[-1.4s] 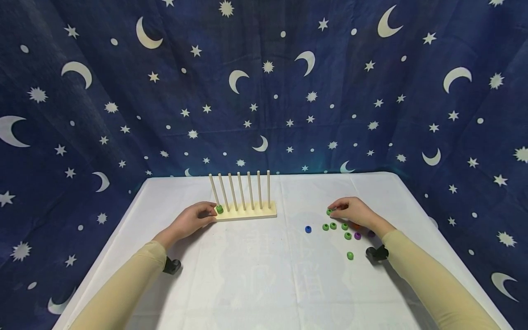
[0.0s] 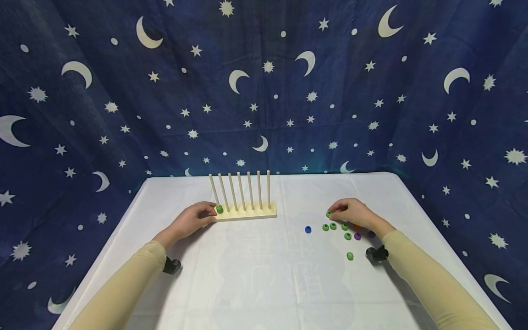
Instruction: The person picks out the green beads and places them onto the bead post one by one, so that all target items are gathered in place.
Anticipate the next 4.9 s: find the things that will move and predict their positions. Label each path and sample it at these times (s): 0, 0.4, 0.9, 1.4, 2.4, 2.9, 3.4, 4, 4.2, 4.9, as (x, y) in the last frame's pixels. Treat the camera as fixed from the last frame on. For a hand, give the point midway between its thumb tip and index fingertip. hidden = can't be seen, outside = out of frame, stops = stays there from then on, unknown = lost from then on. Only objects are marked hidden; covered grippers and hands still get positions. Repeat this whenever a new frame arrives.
green bead: (328, 214) (328, 213) (329, 214) (329, 214) (326, 200) (315, 184) (299, 170) (278, 160) (270, 161) (240, 163)
right hand: (332, 215) (332, 215) (332, 215) (332, 216) (328, 201) (317, 185) (302, 171) (281, 161) (273, 161) (241, 164)

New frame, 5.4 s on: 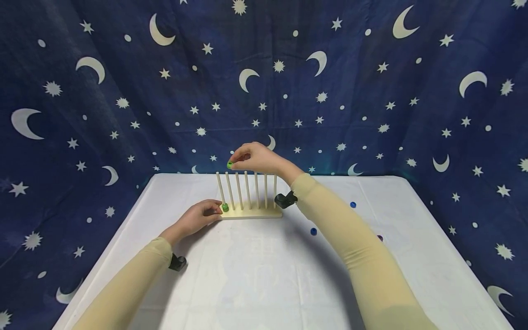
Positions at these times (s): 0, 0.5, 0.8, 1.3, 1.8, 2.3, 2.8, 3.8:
green bead: (230, 166) (220, 169) (218, 169) (217, 169) (217, 170) (219, 183) (225, 204) (225, 204)
right hand: (232, 166) (222, 170) (220, 170) (218, 170) (219, 171) (218, 172) (227, 165) (258, 163)

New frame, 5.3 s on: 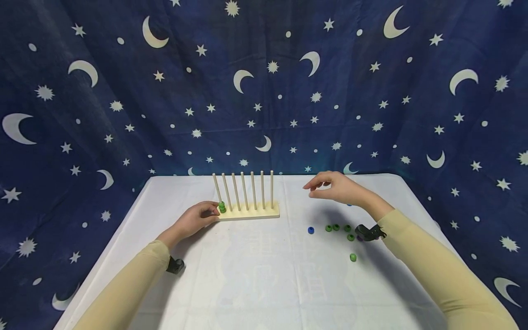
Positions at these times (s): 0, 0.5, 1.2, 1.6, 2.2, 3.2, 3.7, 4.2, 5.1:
right hand: (309, 193) (327, 203) (333, 218) (337, 223) (340, 226) stops

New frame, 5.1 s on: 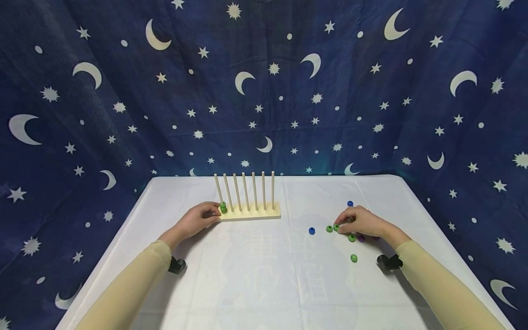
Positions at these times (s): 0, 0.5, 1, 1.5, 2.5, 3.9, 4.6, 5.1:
green bead: (336, 227) (338, 219) (332, 203) (322, 189) (298, 171) (260, 164) (238, 164) (226, 167)
right hand: (339, 228) (341, 220) (335, 204) (325, 190) (301, 173) (262, 164) (239, 164) (227, 168)

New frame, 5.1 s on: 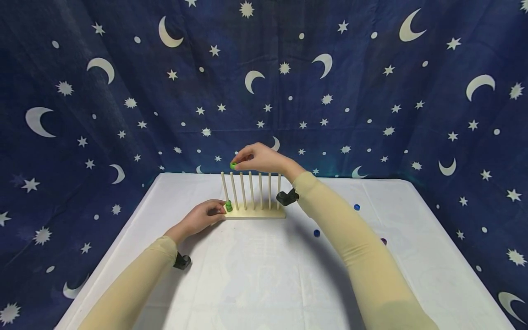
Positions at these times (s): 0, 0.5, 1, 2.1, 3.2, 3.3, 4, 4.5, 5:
green bead: (233, 166) (225, 169) (221, 170) (228, 200) stops
right hand: (235, 166) (226, 169) (223, 171) (227, 168) (275, 164) (279, 165) (305, 188) (321, 205) (333, 215)

